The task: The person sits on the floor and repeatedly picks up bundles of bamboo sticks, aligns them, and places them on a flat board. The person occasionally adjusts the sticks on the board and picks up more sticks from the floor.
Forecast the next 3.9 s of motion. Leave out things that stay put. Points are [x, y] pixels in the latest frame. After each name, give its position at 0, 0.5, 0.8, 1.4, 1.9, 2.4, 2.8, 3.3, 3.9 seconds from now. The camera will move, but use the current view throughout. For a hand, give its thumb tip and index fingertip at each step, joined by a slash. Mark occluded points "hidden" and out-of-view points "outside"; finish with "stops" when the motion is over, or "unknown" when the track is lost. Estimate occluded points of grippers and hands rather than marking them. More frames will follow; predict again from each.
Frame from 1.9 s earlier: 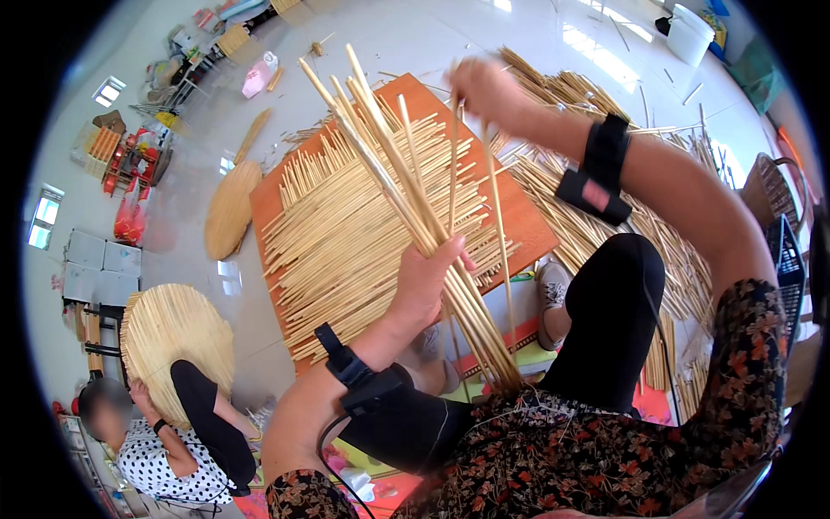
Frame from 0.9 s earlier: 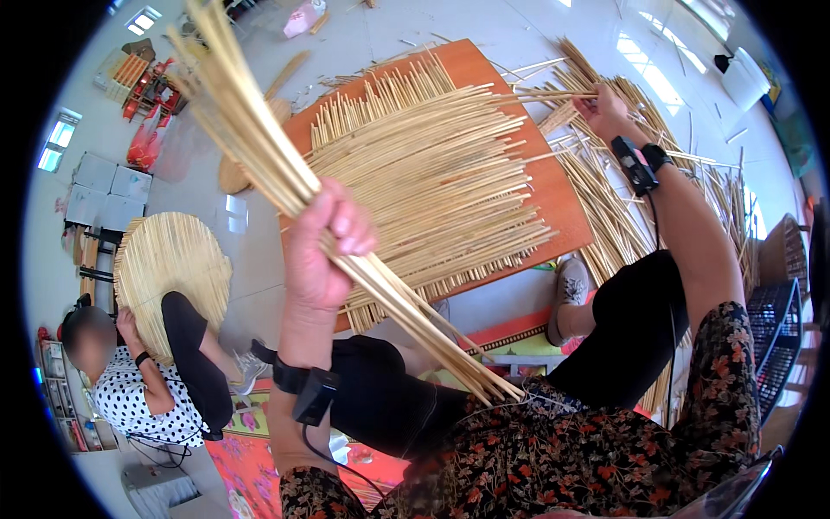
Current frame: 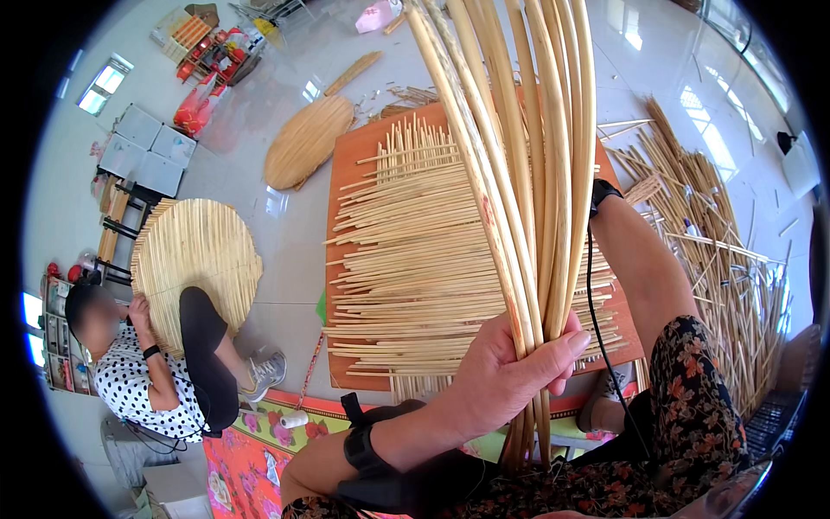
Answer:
bundle of long bamboo sticks: [538, 298] [497, 302] [498, 298] [537, 286] [607, 344] [571, 369] [603, 320] [659, 368] [611, 368]
left hand: [577, 337]/[576, 340] [544, 329]/[542, 324] [542, 325]/[539, 322] [575, 308]/[581, 302] [622, 400]/[621, 380] [583, 395]/[588, 365] [615, 370]/[615, 340] [631, 417]/[639, 384] [619, 400]/[622, 379]
right hand: [550, 133]/[549, 135] [571, 140]/[573, 140] [592, 143]/[589, 135] [579, 104]/[512, 138] [583, 426]/[571, 397] [563, 435]/[559, 402] [574, 361]/[581, 333] [697, 314]/[686, 320] [600, 452]/[575, 388]

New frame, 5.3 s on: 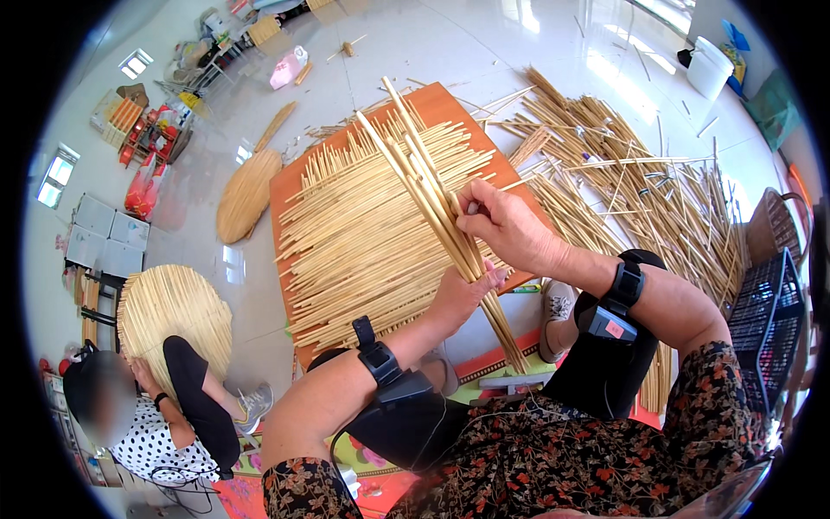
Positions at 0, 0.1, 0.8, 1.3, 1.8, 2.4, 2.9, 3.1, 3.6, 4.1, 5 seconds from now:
bundle of long bamboo sticks: [460, 249] [463, 247] [470, 260] [469, 269] [449, 277] [450, 276] [433, 254] [429, 225] [435, 217] [449, 208] [399, 247]
few thin bamboo sticks: hidden [481, 250] [576, 196] [550, 211] [549, 222] [522, 250] [493, 244] [465, 253] [453, 255] [445, 251] [575, 233]
left hand: [501, 271]/[496, 277] [503, 274]/[499, 277] [496, 290]/[498, 296] [499, 304]/[498, 302] [495, 312]/[489, 308] [492, 301]/[489, 304] [488, 278]/[485, 275] [490, 281]/[488, 268] [484, 279]/[480, 263] [491, 271]/[483, 257] [410, 239]/[423, 249]
right hand: [463, 220]/[465, 216] [468, 201]/[466, 200] [559, 98]/[542, 111] [513, 142]/[505, 174] [501, 157]/[494, 192] [467, 227]/[451, 224] [454, 263]/[437, 242] [441, 273]/[427, 241] [434, 280]/[431, 249] [434, 267]/[440, 249] [588, 100]/[584, 114]

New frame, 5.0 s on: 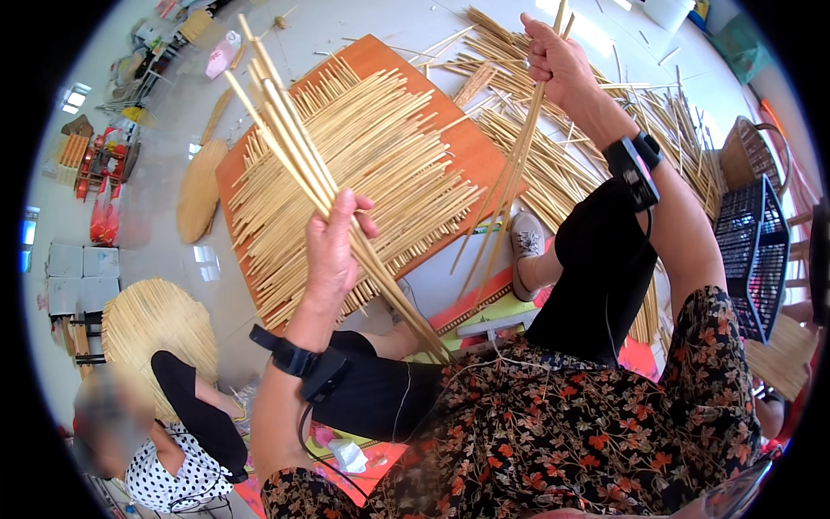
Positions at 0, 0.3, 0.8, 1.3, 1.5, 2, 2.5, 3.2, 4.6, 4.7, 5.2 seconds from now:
bundle of long bamboo sticks: [332, 208] [299, 222] [372, 224] [425, 198] [432, 199] [428, 188] [369, 143] [429, 205] [413, 134] [412, 130] [344, 164]
few thin bamboo sticks: [519, 153] [503, 189] [502, 64] [335, 89] [292, 116] [296, 113] [296, 113] hidden hidden hidden hidden
left hand: [342, 196]/[359, 205] [294, 196]/[315, 209] [394, 258]/[404, 267] [442, 243]/[450, 250] [446, 236]/[453, 239] [438, 217]/[442, 222] [400, 157]/[417, 182] [474, 232]/[469, 214] [410, 96]/[431, 111] [407, 92]/[427, 106] [401, 152]/[416, 178]
right hand: [525, 18]/[523, 34] [579, 44]/[566, 56] [600, 52]/[578, 57] [449, 33]/[436, 51] [403, 53]/[392, 70] [374, 71]/[382, 87] [353, 21]/[316, 80] [420, 261]/[400, 234] [525, 220]/[524, 212] [527, 212]/[530, 208] [455, 259]/[458, 245]

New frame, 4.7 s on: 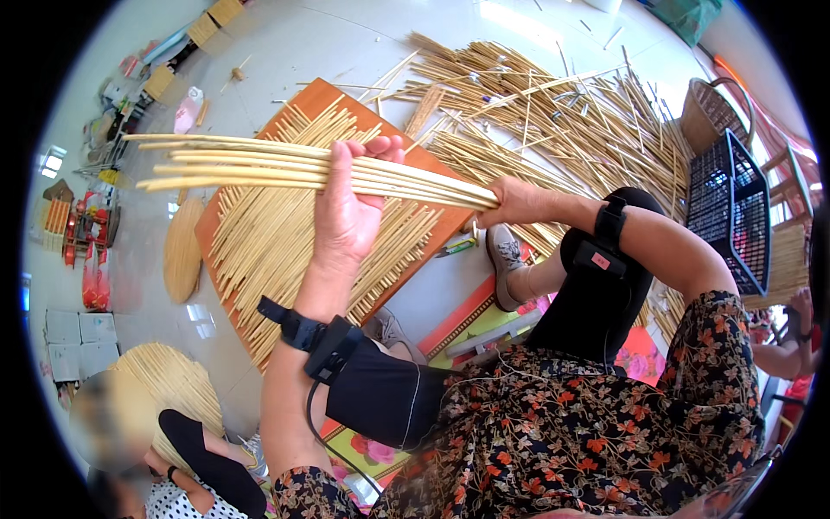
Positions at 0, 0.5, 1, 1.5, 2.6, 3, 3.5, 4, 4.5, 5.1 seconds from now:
bundle of long bamboo sticks: [357, 173] [295, 218] outside [413, 506] hidden hidden hidden hidden hidden hidden
bundle of bamboo sticks: hidden hidden hidden hidden [658, 358] [658, 358] [658, 358] [659, 360] [651, 381] [650, 366]
left hand: [339, 142]/[360, 151] [331, 203]/[352, 221] outside [414, 503]/[424, 505] [306, 204]/[329, 220] [347, 167]/[360, 203] [289, 184]/[303, 217] [237, 207]/[254, 238] [245, 198]/[261, 231] [265, 201]/[285, 233]
right hand: [482, 226]/[486, 222] [411, 284]/[414, 270] [304, 208]/[305, 203] [350, 197]/[351, 196] [599, 288]/[595, 290] [611, 393]/[613, 393] [652, 353]/[666, 340] [656, 344]/[658, 340] [647, 367]/[647, 364] [648, 358]/[650, 357]

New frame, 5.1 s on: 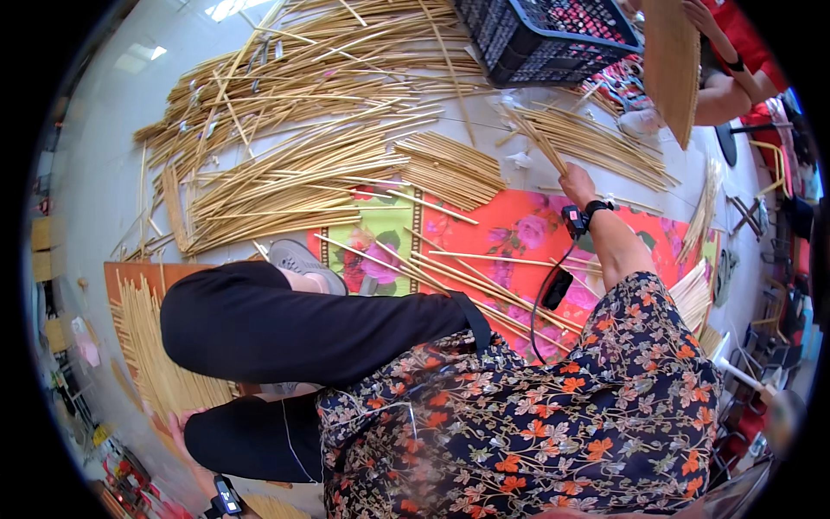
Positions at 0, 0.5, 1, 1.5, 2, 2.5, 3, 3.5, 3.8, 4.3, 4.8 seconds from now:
bundle of bamboo sticks: [573, 182] [564, 110] [403, 76] [127, 412] [192, 352] [199, 389] [194, 413] [177, 447] [188, 429] [186, 427] [185, 423]
left hand: [169, 412]/[197, 415] [185, 405]/[211, 408] [191, 401]/[209, 396] [185, 354]/[135, 310] [243, 337]/[215, 319] [245, 352]/[228, 336] [247, 371]/[240, 356] [231, 421]/[234, 424] [226, 425]/[230, 427] [221, 427]/[229, 424] [221, 422]/[225, 419]
right hand: [565, 177]/[566, 175] [553, 128]/[559, 129] [366, 89]/[378, 87] [101, 423]/[106, 402] [209, 413]/[194, 399] [220, 450]/[210, 433] [217, 463]/[213, 454] [197, 492]/[186, 473] [122, 475]/[109, 447] [151, 479]/[136, 459] [146, 463]/[139, 449]

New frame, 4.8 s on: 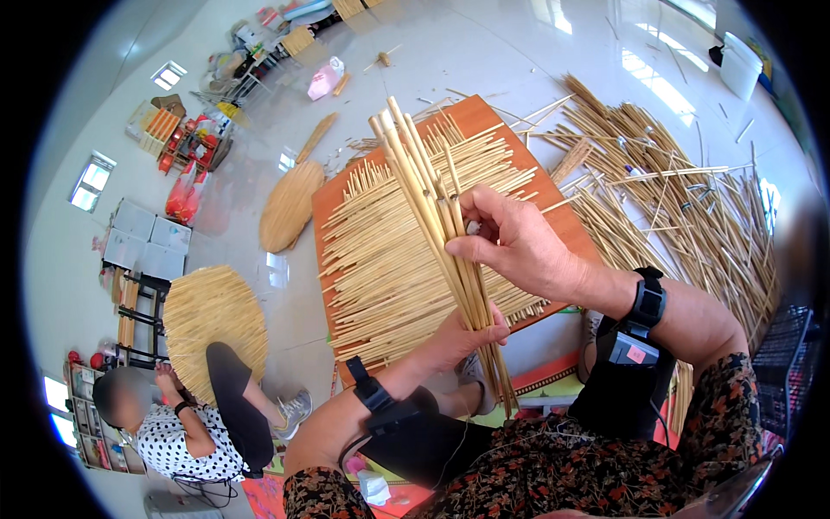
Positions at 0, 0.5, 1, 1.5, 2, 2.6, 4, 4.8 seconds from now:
bundle of bamboo sticks: [464, 279] [452, 281] [453, 281] [452, 279] [479, 286] [487, 283] [493, 283] [475, 285]
pair of dark-tipped bamboo sticks: [469, 285] [485, 284] [536, 259] [578, 242] [565, 257] [570, 266] [568, 265] [580, 245]
left hand: [508, 329]/[503, 330] [477, 319]/[485, 334] [491, 307]/[499, 317] [493, 312]/[503, 317] [510, 329]/[524, 333] [510, 345]/[526, 350] [509, 335]/[518, 346] [499, 315]/[509, 304]
right hand: [459, 241]/[467, 229] [476, 215]/[480, 234] [555, 123]/[543, 152] [604, 95]/[591, 110] [501, 199]/[502, 211] [519, 174]/[505, 187] [517, 187]/[507, 194] [561, 138]/[553, 157]

